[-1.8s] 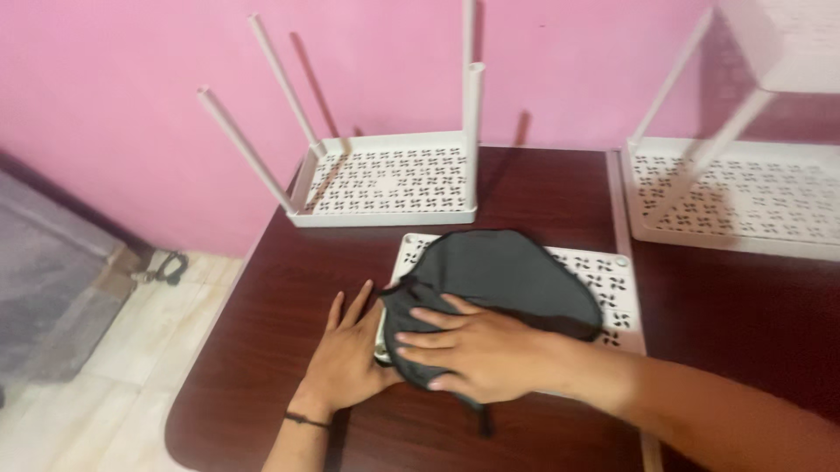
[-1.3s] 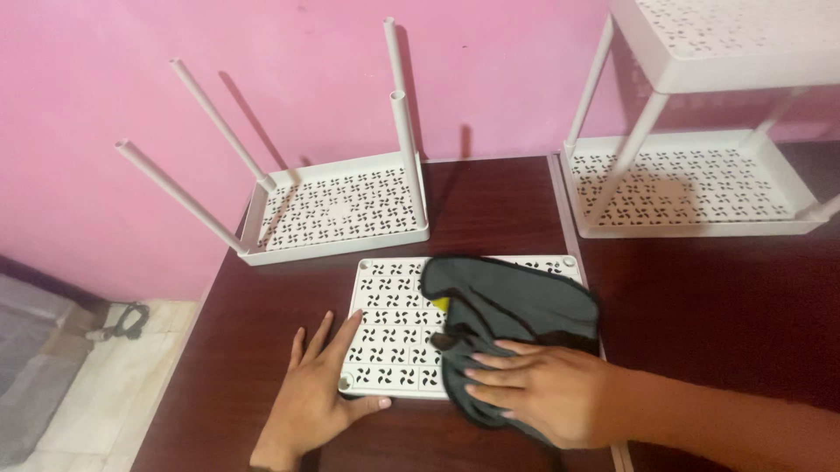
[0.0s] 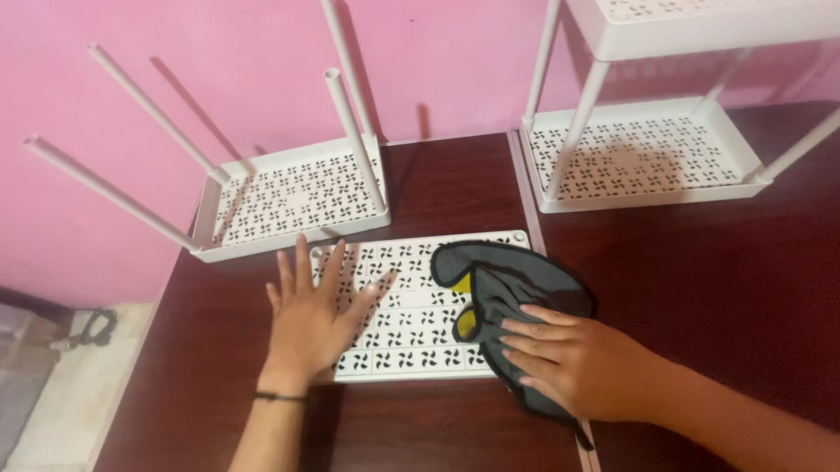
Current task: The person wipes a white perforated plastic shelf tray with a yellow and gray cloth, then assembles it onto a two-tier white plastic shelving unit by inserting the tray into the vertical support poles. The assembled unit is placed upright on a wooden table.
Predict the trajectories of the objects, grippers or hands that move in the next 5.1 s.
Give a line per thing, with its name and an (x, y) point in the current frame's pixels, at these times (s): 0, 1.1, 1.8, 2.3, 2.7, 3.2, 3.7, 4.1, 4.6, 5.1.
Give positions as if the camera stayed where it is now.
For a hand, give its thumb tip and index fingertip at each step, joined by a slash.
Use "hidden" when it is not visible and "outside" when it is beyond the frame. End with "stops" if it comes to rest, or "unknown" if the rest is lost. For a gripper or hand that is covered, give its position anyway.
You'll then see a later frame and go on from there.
gray and yellow cloth: (518, 315) (532, 308) (501, 320) (561, 324) (534, 279) (522, 236) (466, 245) (544, 256) (492, 218) (496, 256)
white perforated plastic tray: (427, 308) (417, 311) (423, 308) (417, 317) (424, 318) (422, 320) (426, 323) (428, 327) (392, 286) (403, 286)
left hand: (379, 293)/(341, 246) (393, 312)/(349, 255) (384, 310)/(353, 256) (395, 295)/(342, 272) (408, 308)/(344, 266) (407, 307)/(343, 269) (404, 304)/(325, 272) (407, 306)/(316, 268) (330, 277)/(236, 264) (315, 315)/(296, 260)
right hand: (526, 391)/(506, 358) (474, 395)/(455, 336) (429, 391)/(420, 338) (518, 384)/(538, 296) (492, 296)/(530, 241) (464, 236)/(473, 233) (389, 260)/(401, 259) (512, 258)/(521, 245) (499, 219)/(494, 196) (392, 288)/(362, 245)

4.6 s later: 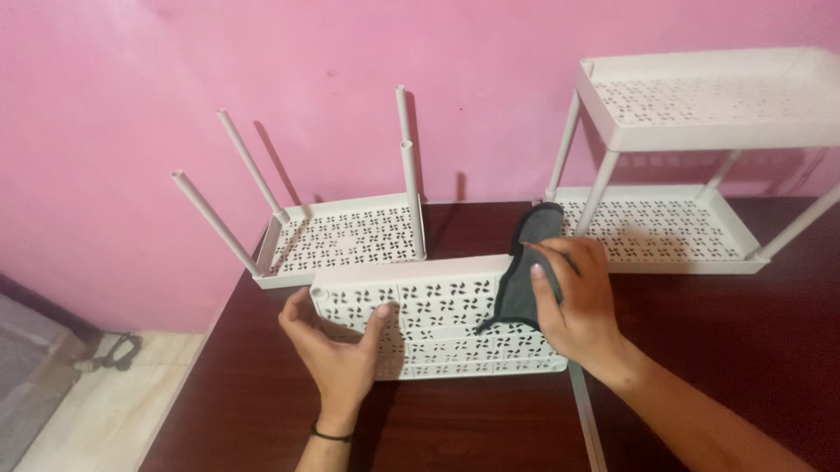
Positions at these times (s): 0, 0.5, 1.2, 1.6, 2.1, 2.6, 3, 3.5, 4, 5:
gray and yellow cloth: (530, 269) (533, 301) (524, 289) (513, 292) (468, 305) (459, 277) (472, 271) (527, 272) (546, 292) (473, 212)
white perforated plastic tray: (440, 319) (447, 320) (450, 321) (449, 318) (454, 328) (455, 307) (441, 304) (440, 302) (427, 233) (454, 277)
left hand: (387, 305)/(309, 286) (374, 335)/(356, 289) (359, 326)/(356, 289) (349, 324)/(347, 293) (332, 307)/(344, 296) (329, 267)/(338, 274) (325, 272)/(338, 275) (327, 273)/(339, 276) (327, 229)/(326, 197) (357, 198)/(361, 177)
right hand: (536, 271)/(533, 251) (439, 320)/(419, 281) (450, 341)/(409, 303) (431, 331)/(403, 304) (395, 330)/(365, 320) (386, 299)/(352, 284) (411, 295)/(385, 272) (477, 295)/(455, 251) (557, 245)/(552, 210) (379, 206)/(352, 178)

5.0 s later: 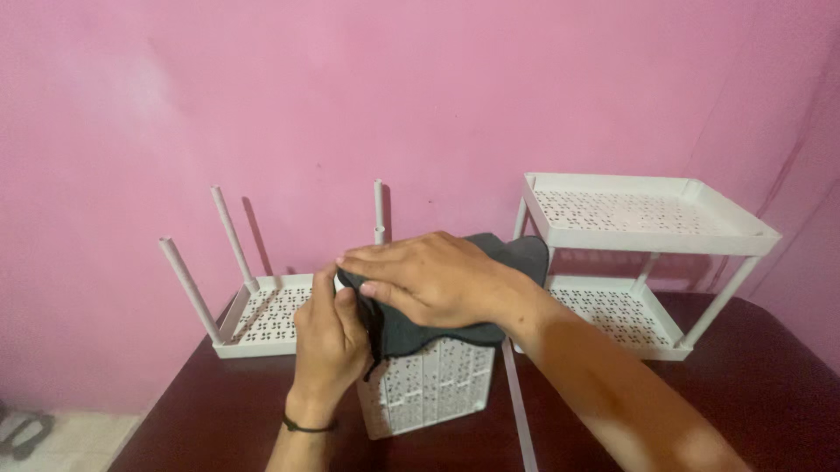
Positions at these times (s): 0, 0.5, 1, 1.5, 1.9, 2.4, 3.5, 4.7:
gray and yellow cloth: (444, 299) (446, 303) (452, 308) (488, 311) (527, 359) (557, 401) (486, 378) (580, 438)
white perforated plastic tray: (425, 357) (423, 357) (422, 354) (432, 335) (437, 360) (445, 368) (421, 384) (457, 423)
left hand: (347, 283)/(350, 265) (346, 276)/(360, 263) (339, 283)/(358, 273) (366, 289)/(367, 260) (462, 331)/(443, 269) (396, 363)/(363, 350) (357, 400)/(355, 372) outside/(344, 464)
right hand: (364, 291)/(342, 266) (375, 290)/(355, 263) (398, 294)/(380, 266) (475, 271)/(473, 240) (491, 301)/(474, 261) (561, 317)/(539, 314) (467, 353)/(474, 318) (634, 425)/(601, 384)

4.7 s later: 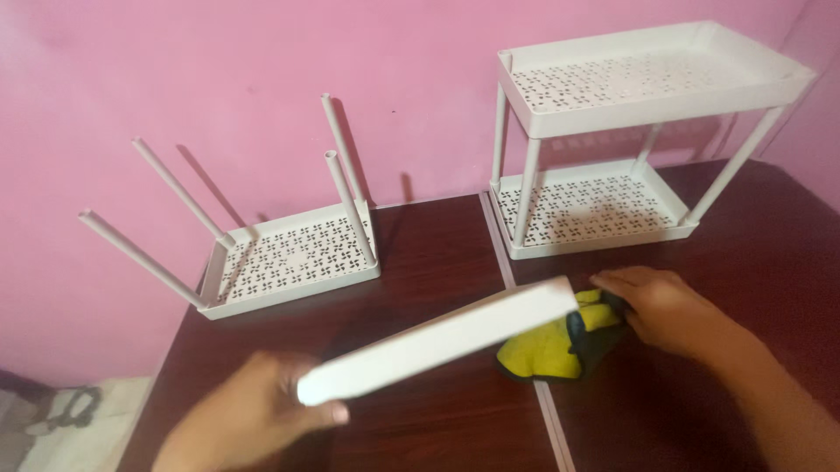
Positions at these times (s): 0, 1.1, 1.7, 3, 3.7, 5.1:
gray and yellow cloth: (567, 336) (565, 310) stops
white perforated plastic tray: (440, 341) (317, 294) (193, 129) (216, 146) (221, 148) (244, 150)
left hand: (344, 416)/(331, 400) (239, 412)/(203, 416) (124, 199)/(56, 180) (143, 203)/(76, 193) (162, 207)/(90, 203) (195, 232)/(124, 202)
right hand: (623, 308)/(589, 274) (430, 382)/(413, 273) (282, 172)/(316, 158) (314, 157)/(343, 121) (312, 176)/(344, 125) (347, 153)/(373, 127)

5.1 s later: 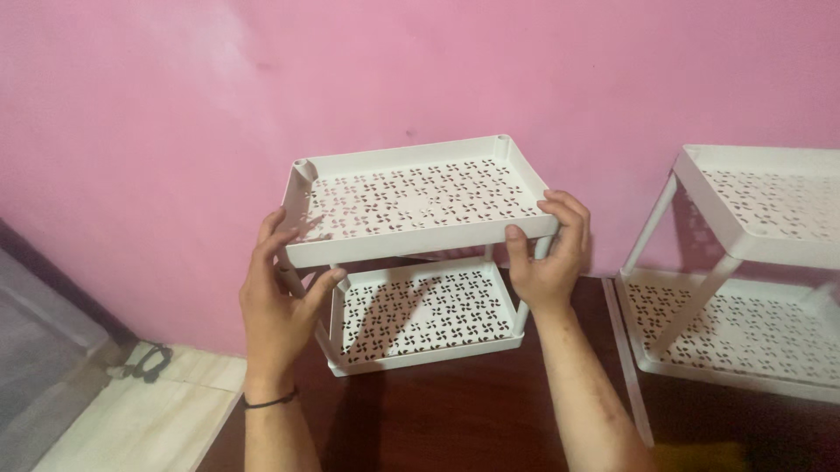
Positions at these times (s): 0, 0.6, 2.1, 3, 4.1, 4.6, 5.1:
white perforated plastic tray: (413, 202) (416, 211) (504, 224) (477, 227) (537, 237) (533, 239) (484, 199)
white shelf base with four poles: (423, 315) (425, 320) (486, 388) (476, 382) (513, 390) (507, 389) (479, 321)
left hand: (347, 271)/(297, 229) (322, 281)/(301, 245) (482, 329)/(449, 249) (407, 343)/(412, 269) (484, 305)/(487, 261) (487, 315)/(481, 267) (389, 286)/(339, 212)
right hand: (510, 225)/(544, 204) (528, 229)/(546, 214) (507, 338)/(530, 312) (559, 322)/(574, 294) (482, 339)/(509, 322) (489, 342)/(509, 336) (597, 247)/(621, 220)

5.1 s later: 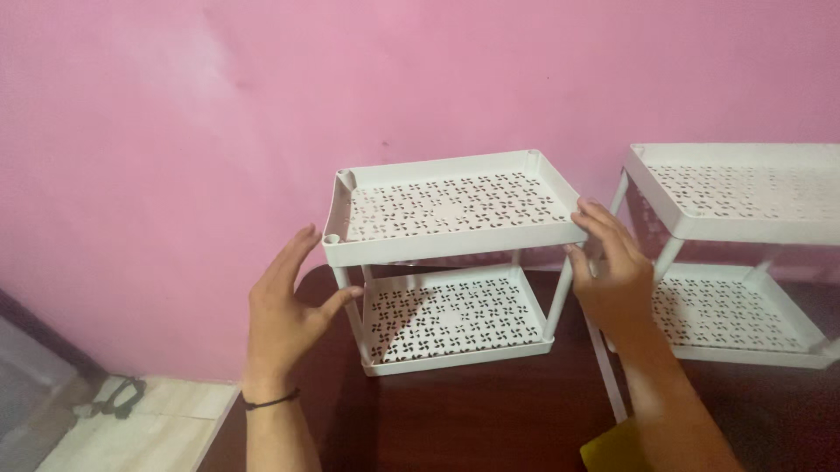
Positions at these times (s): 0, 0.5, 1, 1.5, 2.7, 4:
white perforated plastic tray: (451, 208) (450, 217) (503, 230) (501, 232) (507, 236) (468, 230)
white shelf base with four poles: (453, 319) (452, 328) (482, 349) (491, 348) (517, 344) (488, 334)
left hand: (368, 292)/(319, 226) (387, 292)/(332, 232) (393, 342)/(435, 296) (433, 277)/(441, 273) (429, 285)/(432, 295) (449, 274)/(425, 264)
right hand: (556, 248)/(573, 221) (565, 241)/(572, 220) (482, 347)/(484, 299) (435, 333)/(452, 308) (435, 346)/(435, 327) (593, 234)/(598, 256)

